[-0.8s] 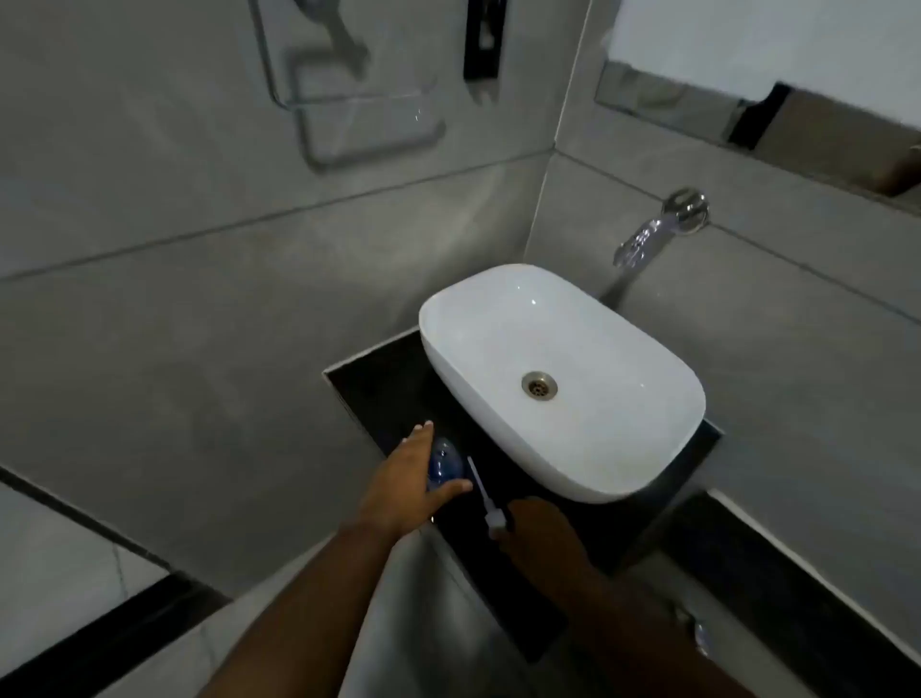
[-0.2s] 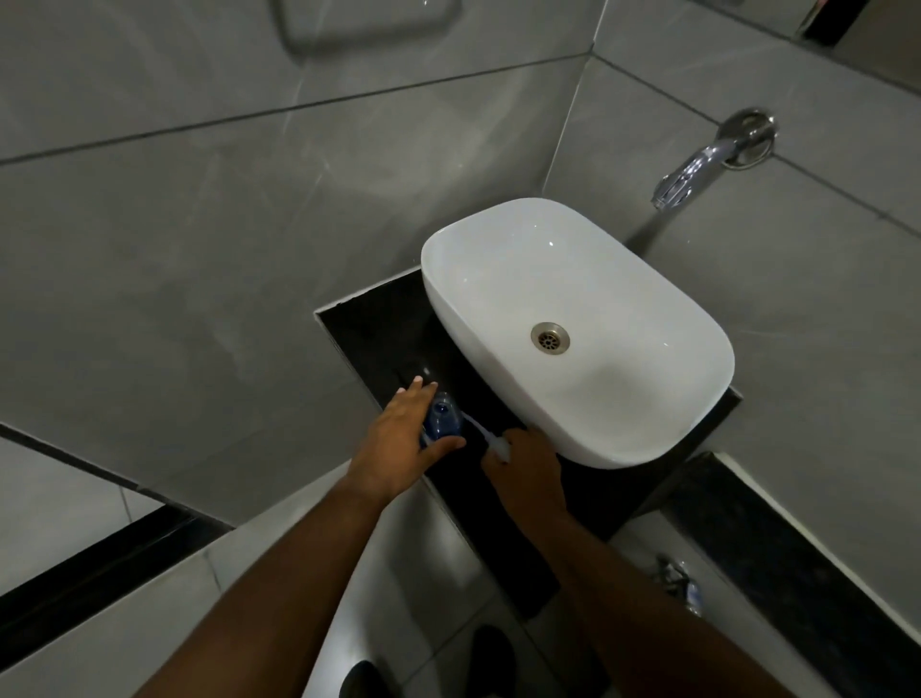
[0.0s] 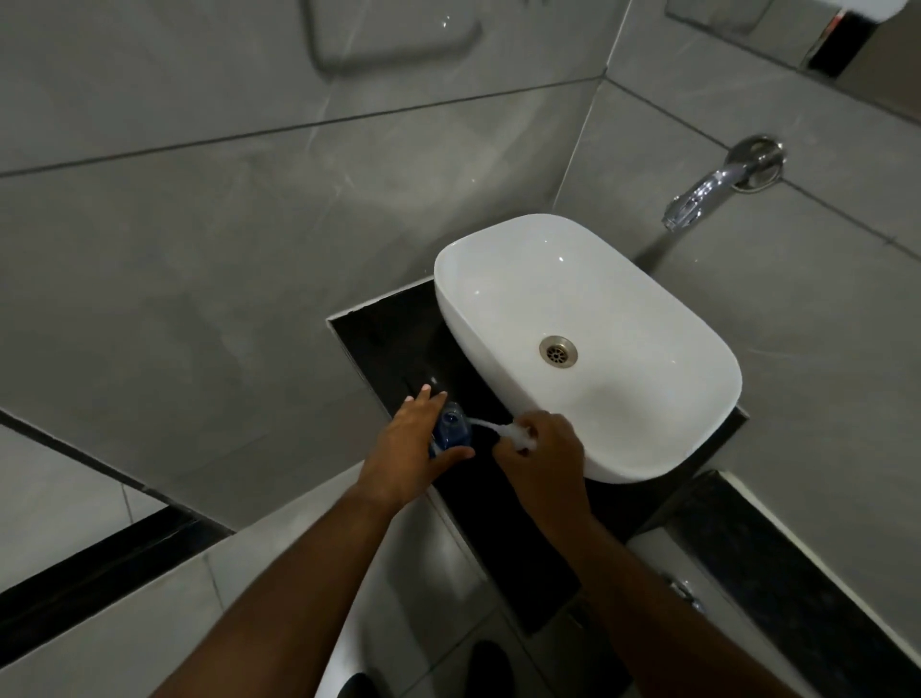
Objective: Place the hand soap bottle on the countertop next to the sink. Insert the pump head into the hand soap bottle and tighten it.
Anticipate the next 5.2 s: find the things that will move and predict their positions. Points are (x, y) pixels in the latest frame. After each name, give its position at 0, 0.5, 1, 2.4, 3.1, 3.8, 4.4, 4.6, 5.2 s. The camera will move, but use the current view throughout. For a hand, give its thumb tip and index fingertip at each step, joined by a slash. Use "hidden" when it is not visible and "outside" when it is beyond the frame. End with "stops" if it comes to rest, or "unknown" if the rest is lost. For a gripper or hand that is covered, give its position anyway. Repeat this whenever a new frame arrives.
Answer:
white pump head with tube: (512, 433) (485, 383) (460, 405) (455, 413) (451, 405) (456, 408) stops
right hand: (502, 441)/(515, 427) (475, 384)/(491, 376) (445, 414)/(454, 396) (444, 428)/(459, 408) (448, 424)/(454, 406) (447, 425)/(450, 404) (450, 426)/(458, 413) (450, 418)/(440, 403) (442, 423)/(454, 411)

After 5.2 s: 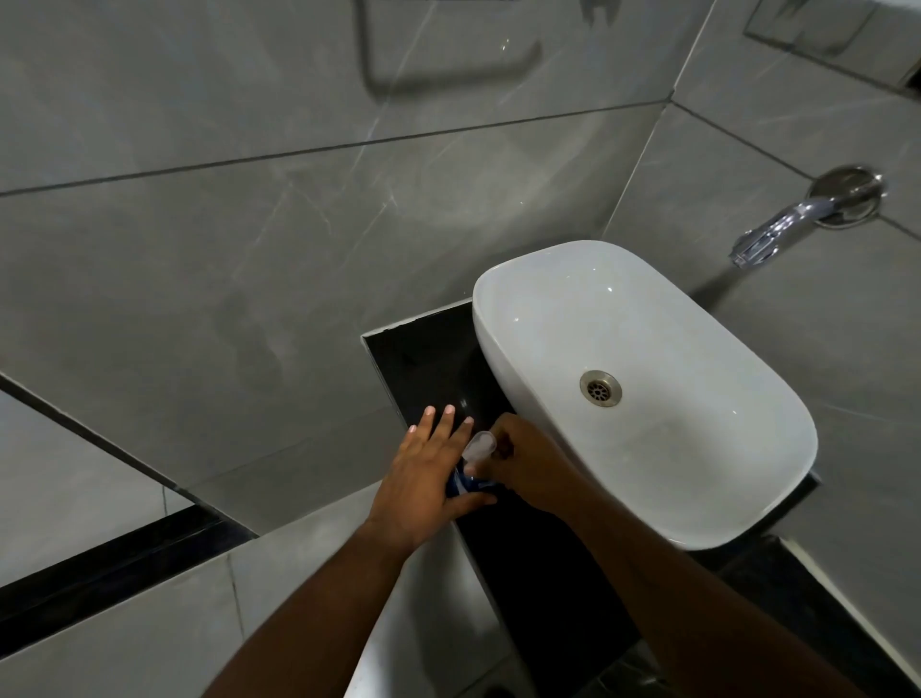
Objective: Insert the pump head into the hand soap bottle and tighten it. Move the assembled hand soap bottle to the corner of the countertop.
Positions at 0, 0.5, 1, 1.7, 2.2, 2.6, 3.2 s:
blue hand soap bottle: (469, 478) (469, 478) (469, 476) (466, 477) (473, 475) (464, 469) (392, 345)
white pump head with tube: (479, 449) (479, 448) (477, 447) (478, 450) (476, 450) (478, 447) (400, 318)
left hand: (493, 490)/(470, 414) (495, 492)/(471, 414) (493, 493)/(468, 414) (495, 493)/(470, 414) (496, 498)/(467, 418) (499, 491)/(465, 443) (414, 356)/(393, 324)
right hand: (467, 461)/(481, 447) (466, 465)/(469, 438) (471, 459)/(470, 447) (474, 468)/(473, 431) (474, 450)/(467, 430) (485, 467)/(475, 452) (408, 338)/(400, 334)

